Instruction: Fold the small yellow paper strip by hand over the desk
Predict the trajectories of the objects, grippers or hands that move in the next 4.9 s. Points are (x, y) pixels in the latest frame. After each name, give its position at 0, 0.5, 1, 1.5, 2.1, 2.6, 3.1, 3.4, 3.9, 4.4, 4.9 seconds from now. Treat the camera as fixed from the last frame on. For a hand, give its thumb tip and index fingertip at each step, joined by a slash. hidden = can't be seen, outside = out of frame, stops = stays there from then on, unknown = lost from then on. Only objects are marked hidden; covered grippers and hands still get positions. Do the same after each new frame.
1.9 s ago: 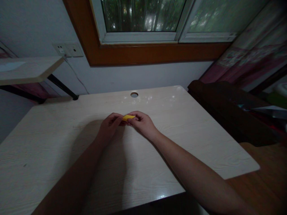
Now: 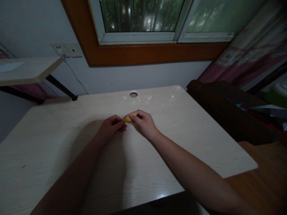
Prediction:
left hand: (125, 122)/(124, 124) (127, 121)/(127, 123) (127, 122)/(126, 125) (128, 122)/(127, 125) (125, 120)/(123, 124) (125, 119)/(127, 122) (127, 122)/(127, 125) (127, 122)/(128, 125) (126, 123)/(123, 124) (123, 119)/(124, 120) (122, 119)/(122, 118)
right hand: (130, 115)/(130, 117) (129, 117)/(128, 118) (130, 116)/(130, 115) (129, 118)/(128, 115) (135, 111)/(136, 110) (132, 114)/(132, 113) (127, 119)/(127, 120) (128, 118)/(127, 120) (131, 115)/(131, 119) (130, 117)/(128, 116) (133, 113)/(130, 112)

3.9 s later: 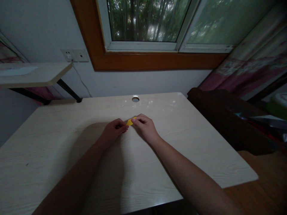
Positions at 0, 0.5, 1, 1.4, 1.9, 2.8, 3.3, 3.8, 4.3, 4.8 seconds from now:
left hand: (128, 127)/(125, 128) (126, 123)/(126, 123) (124, 123)/(124, 122) (124, 124)/(124, 121) (125, 125)/(125, 121) (124, 124)/(124, 121) (124, 123)/(122, 121) (125, 123)/(122, 120) (123, 121)/(124, 120) (127, 124)/(127, 126)
right hand: (133, 120)/(133, 123) (132, 122)/(130, 120) (135, 117)/(132, 116) (133, 120)/(133, 118) (132, 122)/(131, 119) (130, 123)/(129, 122) (129, 124)/(127, 123) (129, 124)/(129, 125) (132, 121)/(133, 121) (130, 123)/(131, 124)

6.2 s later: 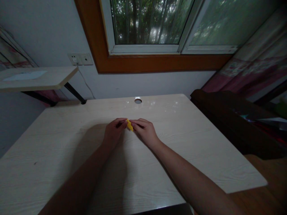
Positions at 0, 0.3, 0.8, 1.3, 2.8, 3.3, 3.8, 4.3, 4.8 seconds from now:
left hand: (127, 123)/(127, 120) (127, 123)/(127, 121) (128, 123)/(128, 123) (128, 124)/(129, 124) (125, 121)/(124, 121) (130, 124)/(130, 126) (131, 125)/(129, 124) (130, 124)/(129, 121) (130, 126)/(131, 129)
right hand: (133, 124)/(129, 121) (133, 124)/(129, 121) (132, 125)/(129, 123) (131, 125)/(129, 127) (134, 122)/(134, 122) (134, 124)/(133, 121) (137, 120)/(137, 115) stops

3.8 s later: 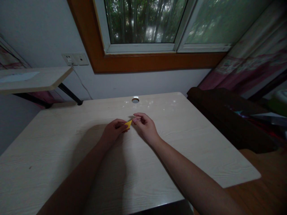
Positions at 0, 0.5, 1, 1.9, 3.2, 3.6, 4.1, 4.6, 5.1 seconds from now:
left hand: (128, 125)/(126, 124) (127, 124)/(127, 120) (127, 126)/(129, 129) (125, 124)/(125, 129) (125, 125)/(125, 124) (125, 126)/(126, 125) (128, 128)/(126, 125) stops
right hand: (134, 120)/(134, 115) (131, 123)/(131, 117) (133, 122)/(132, 116) (130, 126)/(127, 124) (131, 126)/(129, 121) (131, 126)/(129, 122) (131, 125)/(129, 124) (130, 126)/(128, 124) (132, 124)/(129, 125)

